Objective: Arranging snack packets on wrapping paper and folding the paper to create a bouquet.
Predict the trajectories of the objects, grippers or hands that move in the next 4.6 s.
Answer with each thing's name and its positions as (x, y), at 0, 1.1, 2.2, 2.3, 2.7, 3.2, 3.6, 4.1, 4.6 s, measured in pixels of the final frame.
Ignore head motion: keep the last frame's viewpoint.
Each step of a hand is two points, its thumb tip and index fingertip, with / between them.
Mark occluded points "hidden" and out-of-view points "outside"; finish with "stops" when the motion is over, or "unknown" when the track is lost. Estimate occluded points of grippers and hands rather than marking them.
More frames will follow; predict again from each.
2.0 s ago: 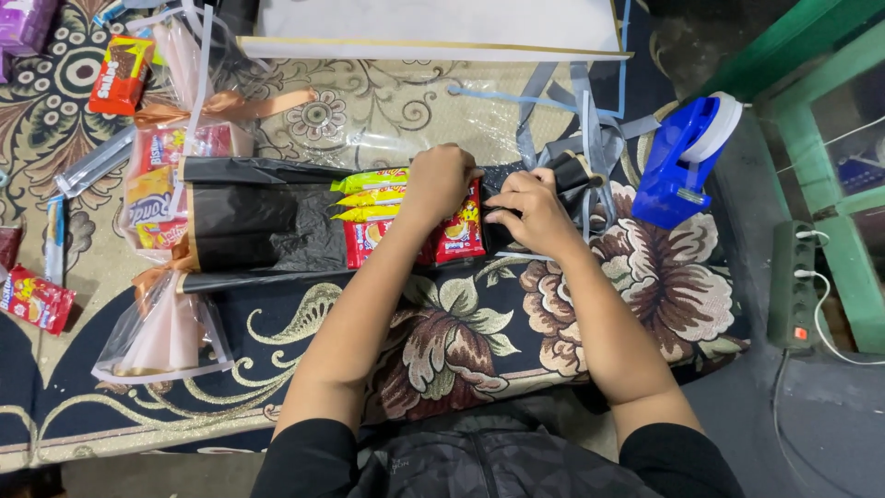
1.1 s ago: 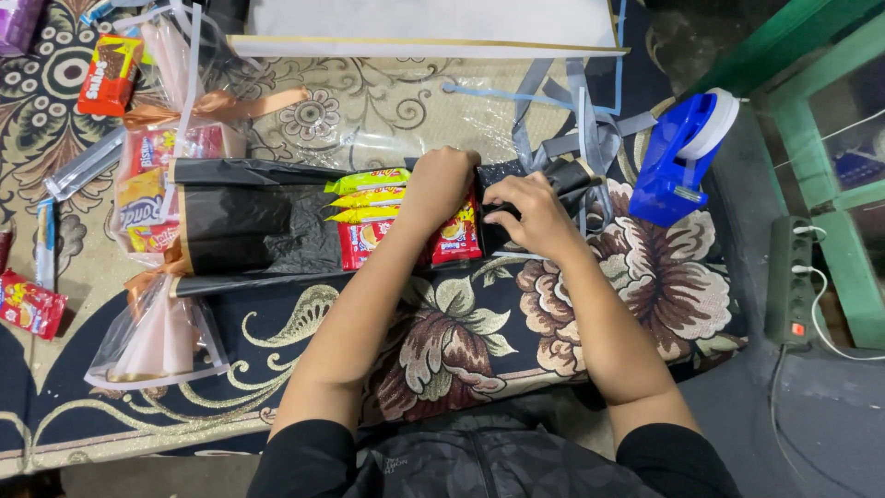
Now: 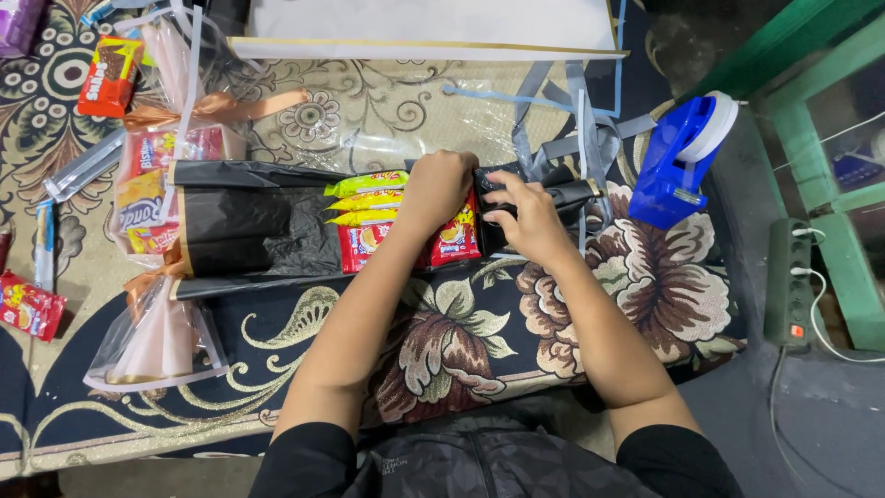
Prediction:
left hand: (466, 176)/(471, 173) (470, 174)/(473, 169) (480, 220)/(482, 150) (461, 208)/(467, 146) (482, 229)/(480, 204) (481, 221)/(484, 206) (477, 216)/(485, 209) stops
right hand: (490, 216)/(488, 180) (488, 212)/(482, 177) (489, 212)/(497, 198) (490, 213)/(498, 200) (493, 212)/(500, 197) (491, 208)/(497, 191) (616, 144)/(618, 147) (618, 169)/(607, 158) (604, 170)/(597, 154)

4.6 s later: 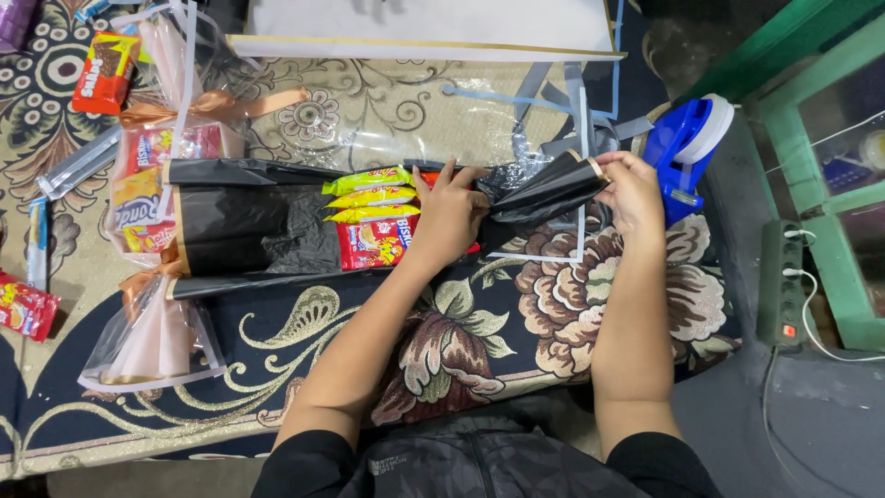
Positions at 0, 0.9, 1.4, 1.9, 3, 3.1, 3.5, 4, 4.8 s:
right hand: (605, 169)/(597, 154) (594, 166)/(584, 151) (596, 179)/(593, 157) (619, 154)/(618, 147) (623, 165)/(643, 147) (602, 166)/(612, 163) (519, 238)/(499, 228) (507, 228)/(494, 227) (498, 212)/(500, 213)

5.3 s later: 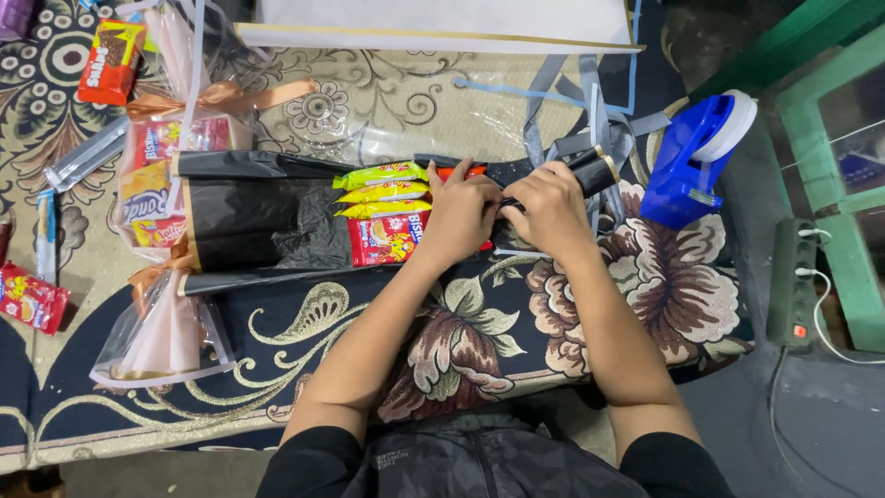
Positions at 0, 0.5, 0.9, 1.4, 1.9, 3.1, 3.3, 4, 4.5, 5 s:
left hand: (491, 211)/(498, 208) (492, 220)/(493, 212) (495, 219)/(497, 213) (492, 216)/(495, 212) (494, 216)/(497, 212) (472, 189)/(482, 165) (506, 217)/(502, 179) (495, 220)/(492, 198) stops
right hand: (508, 207)/(509, 194) (509, 208)/(503, 200) (510, 184)/(522, 197) (504, 220)/(495, 201) (509, 209)/(496, 192) (498, 208)/(502, 199) (504, 209)/(507, 200) (504, 207)/(511, 204) (502, 208)/(510, 206) (503, 224)/(510, 201)

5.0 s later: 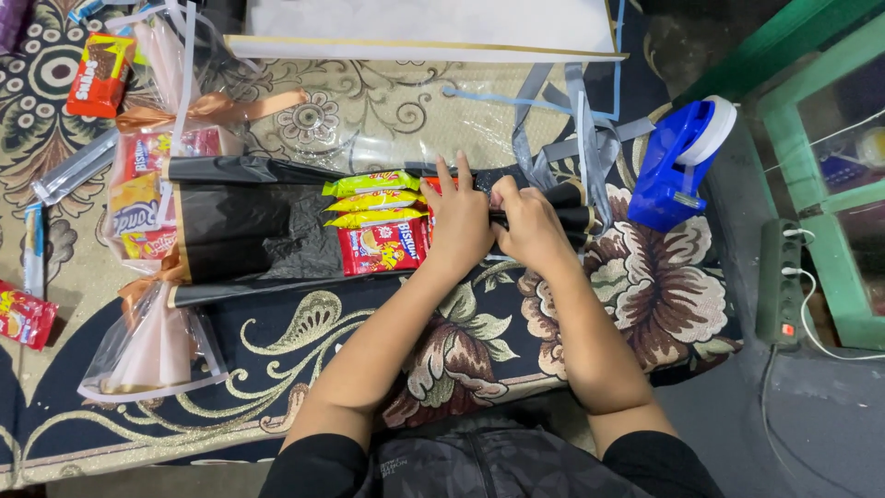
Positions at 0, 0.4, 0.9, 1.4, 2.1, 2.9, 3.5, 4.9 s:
strip of clear tape: hidden hidden hidden hidden hidden (687, 186) (682, 208) (653, 216)
right hand: (494, 229)/(500, 206) (515, 237)/(514, 191) (547, 216)/(555, 177) (705, 466)/(660, 459) outside/(857, 389) (687, 188)/(691, 190) (695, 218)/(694, 223) (648, 229)/(647, 224)

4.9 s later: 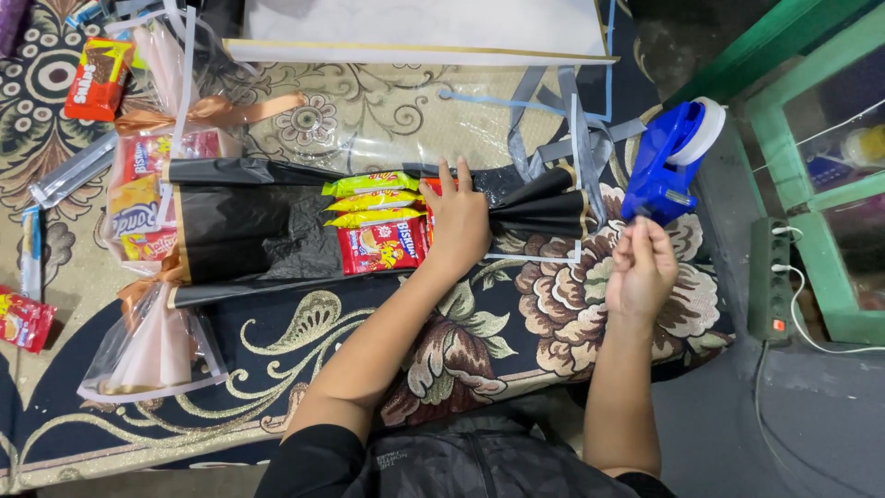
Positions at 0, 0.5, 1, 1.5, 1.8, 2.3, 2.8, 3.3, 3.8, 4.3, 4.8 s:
strip of clear tape: (646, 212) (495, 224) (497, 225) (495, 223) (494, 222) (492, 221) (491, 219) (495, 222) (492, 215) stops
left hand: (477, 225)/(474, 202) (481, 225)/(476, 202) (486, 228)/(477, 201) (488, 224)/(477, 198) (486, 226)/(476, 198) (484, 227)/(476, 200) (485, 229)/(478, 207) (489, 230)/(480, 211) (494, 227)/(481, 212) (493, 216)/(484, 217) (492, 211)/(484, 216)
right hand: (642, 225)/(640, 219) (503, 229)/(500, 220) (502, 231)/(496, 224) (501, 228)/(497, 220) (498, 229)/(496, 223) (495, 225)/(495, 221) (492, 224)/(490, 218) (493, 224)/(487, 218) (494, 219)/(487, 214) (494, 213)/(490, 211) (491, 220)/(490, 217)

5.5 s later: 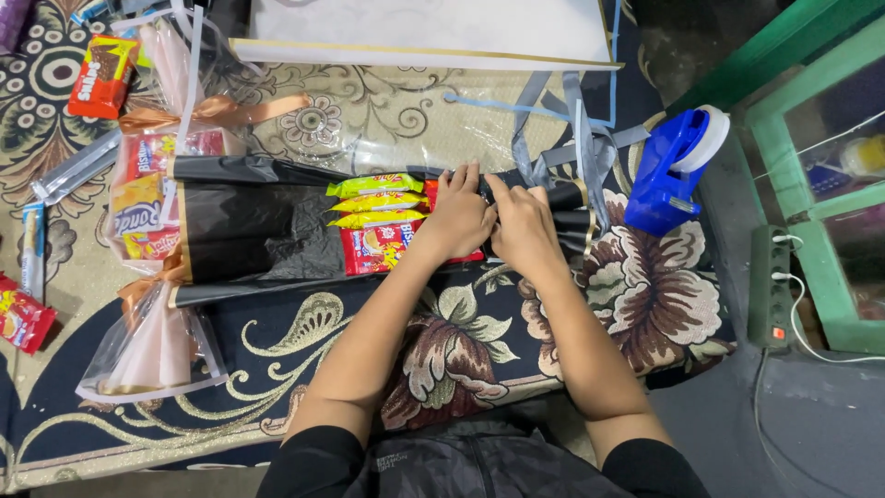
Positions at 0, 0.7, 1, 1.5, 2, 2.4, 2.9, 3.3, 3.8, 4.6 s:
left hand: (494, 214)/(483, 216) (500, 226)/(487, 180) (487, 229)/(491, 188) (492, 218)/(491, 212) (489, 201)/(494, 203) (489, 205)/(485, 204) (483, 204)/(489, 197) (482, 199)/(486, 147) (470, 205)/(476, 186) (478, 224)/(484, 216)
right hand: (501, 227)/(488, 177) (502, 225)/(490, 179) (499, 226)/(490, 181) (494, 227)/(492, 178) (491, 226)/(498, 174) (489, 227)/(497, 197) (492, 224)/(493, 215) stops

